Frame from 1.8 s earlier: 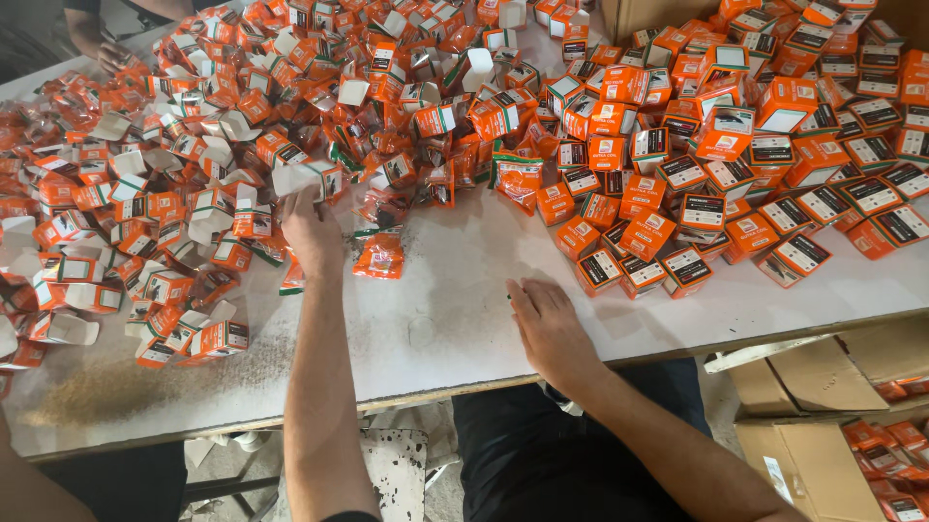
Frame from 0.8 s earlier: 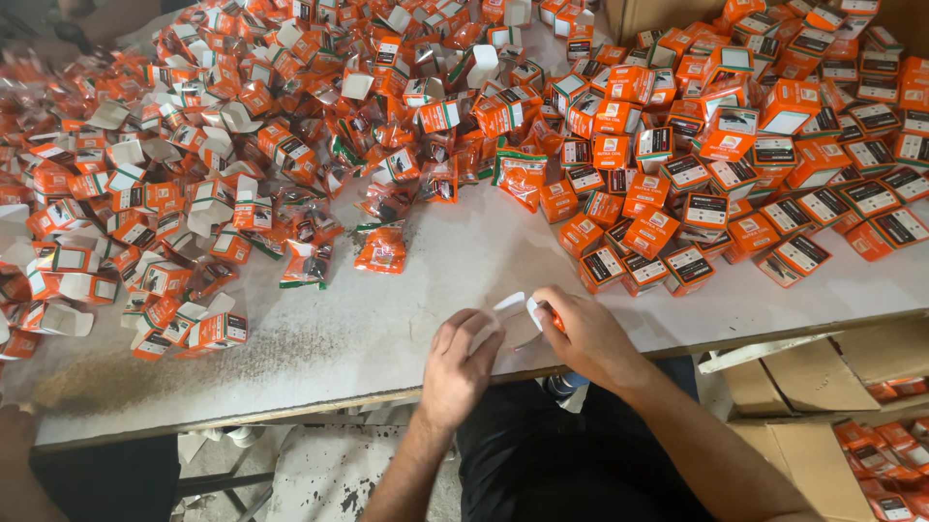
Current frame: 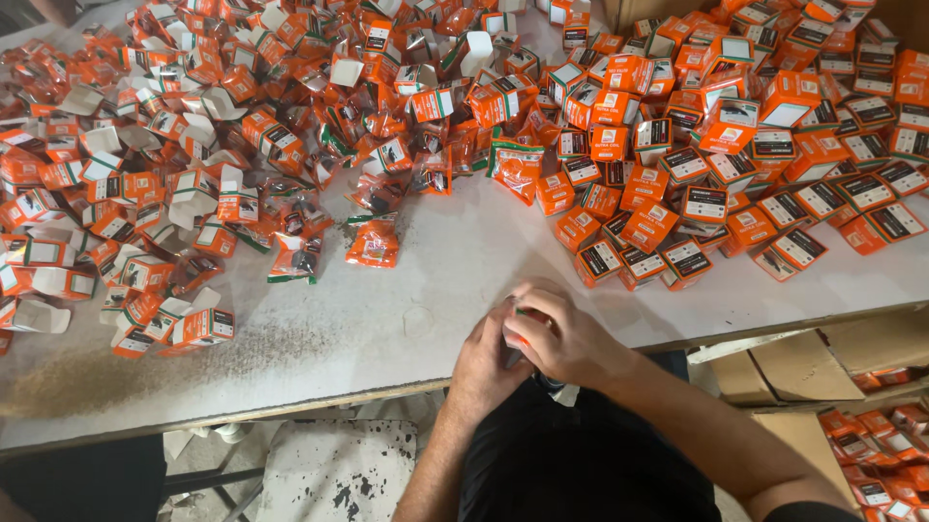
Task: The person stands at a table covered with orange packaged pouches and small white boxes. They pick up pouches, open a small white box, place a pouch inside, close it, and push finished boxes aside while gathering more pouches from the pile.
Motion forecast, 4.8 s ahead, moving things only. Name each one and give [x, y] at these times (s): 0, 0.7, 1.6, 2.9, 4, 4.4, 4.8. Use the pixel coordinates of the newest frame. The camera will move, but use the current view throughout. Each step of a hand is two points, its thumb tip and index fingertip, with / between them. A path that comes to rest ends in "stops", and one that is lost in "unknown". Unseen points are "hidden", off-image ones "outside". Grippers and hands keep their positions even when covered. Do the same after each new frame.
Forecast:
small orange and white box: [515, 331] [533, 319] [537, 315] [608, 246] [702, 147] stops
orange plastic pouch: [514, 338] [534, 332] hidden hidden hidden hidden hidden
orange pouch with green edge: [515, 167] [515, 167] [515, 167] [515, 167] [446, 268] [417, 314] [465, 336]
left hand: [534, 358]/[515, 297] [541, 354]/[532, 307] [536, 356]/[540, 328] [527, 385]/[518, 363] [512, 401]/[507, 377] [508, 390]/[504, 364] [513, 323]/[511, 293]
right hand: [511, 335]/[512, 320] [544, 329]/[540, 317] [552, 333]/[543, 313] [603, 279]/[595, 259] [444, 250]/[445, 210] [427, 325]/[403, 286] [460, 349]/[453, 326]

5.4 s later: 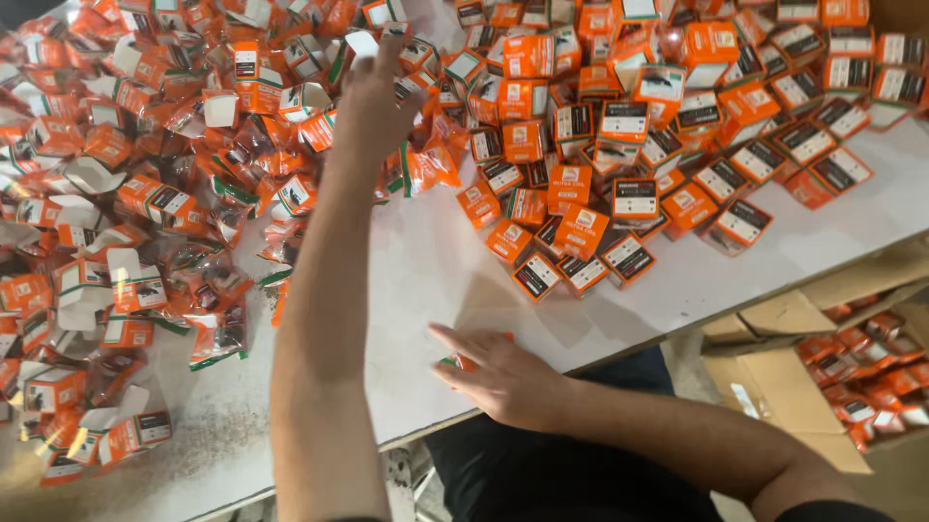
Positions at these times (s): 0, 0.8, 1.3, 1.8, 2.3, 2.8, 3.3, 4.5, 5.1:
orange pouch with green edge: [469, 357] [505, 331] [544, 336] [495, 342] [486, 334] [481, 338] [495, 331] hidden hidden
small orange and white box: [406, 90] [468, 344] [508, 334] [491, 331] [489, 326] [485, 328] [492, 321] [500, 349] [501, 351]
left hand: [422, 96]/[398, 37] [457, 382]/[466, 360] [512, 365]/[483, 325] [511, 364]/[484, 327] [509, 360]/[475, 327] [499, 358]/[464, 333] [503, 357]/[494, 333] [505, 369]/[494, 349] [498, 372]/[493, 362]
right hand: [464, 398]/[444, 372] [486, 323]/[478, 302] [534, 320]/[532, 307] [513, 347]/[503, 327] [497, 335]/[496, 324] [494, 357]/[487, 329] [526, 343]/[512, 308] [515, 366]/[505, 350] [515, 365]/[507, 350]

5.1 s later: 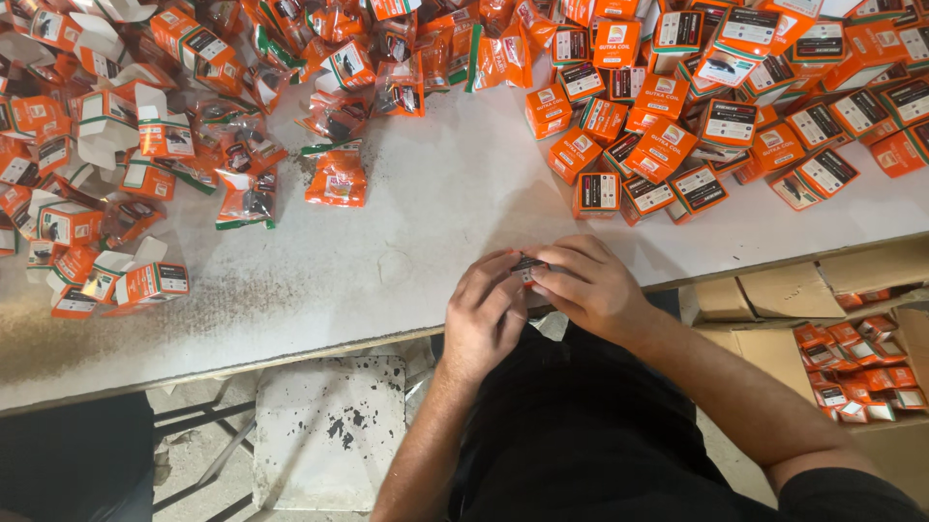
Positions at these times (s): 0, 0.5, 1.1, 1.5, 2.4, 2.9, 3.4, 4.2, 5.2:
small orange and white box: [528, 273] [534, 271] [621, 173] hidden hidden hidden hidden hidden hidden
bunch of orange pouches and open boxes: [363, 41] [363, 41] [363, 41] [363, 41] [369, 96] [383, 165] [363, 161] [372, 160] [372, 160]
small orange and white box: hidden hidden hidden hidden hidden [404, 232] [406, 225] [442, 278] [513, 255]
orange plastic pouch: hidden hidden hidden hidden hidden [457, 258] [457, 258] [496, 253] [557, 253]
left hand: [520, 292]/[520, 281] [521, 296]/[517, 267] [494, 283]/[496, 242] [351, 112]/[321, 61] [316, 29]/[309, 11] [281, 83]/[280, 46] [439, 261]/[360, 204] [461, 295]/[414, 265] [498, 287]/[511, 265]
right hand: [538, 289]/[537, 271] [541, 294]/[537, 274] [620, 200]/[621, 194] [687, 15]/outside outside [366, 62]/[375, 19] outside [484, 269]/[496, 221] [546, 245]/[543, 227]

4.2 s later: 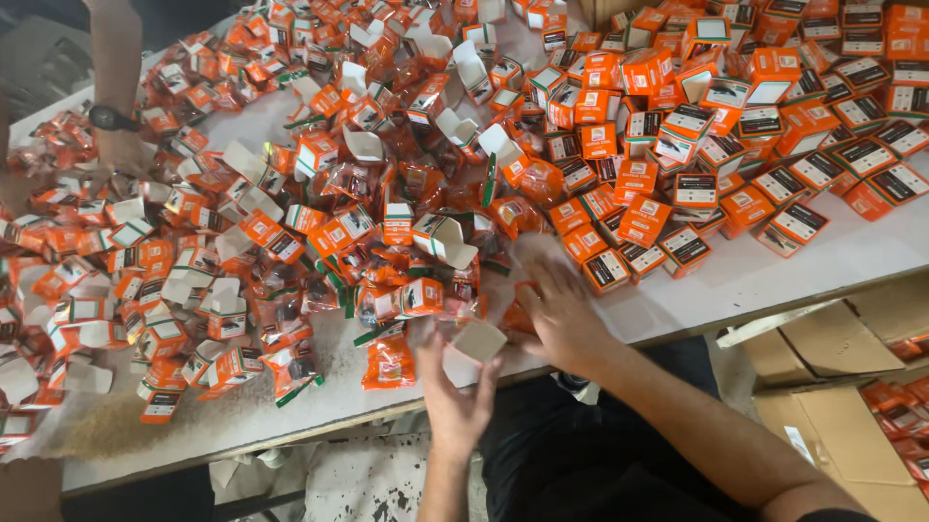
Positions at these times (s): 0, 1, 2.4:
small orange and white box: [475, 348] [539, 322] [535, 304]
orange plastic pouch: [520, 319] [574, 314] [545, 323]
left hand: [491, 360]/[446, 333] [524, 351]/[532, 328] [548, 348]/[533, 313]
right hand: [512, 336]/[519, 291] [565, 309]/[560, 293] [549, 322]/[547, 307]

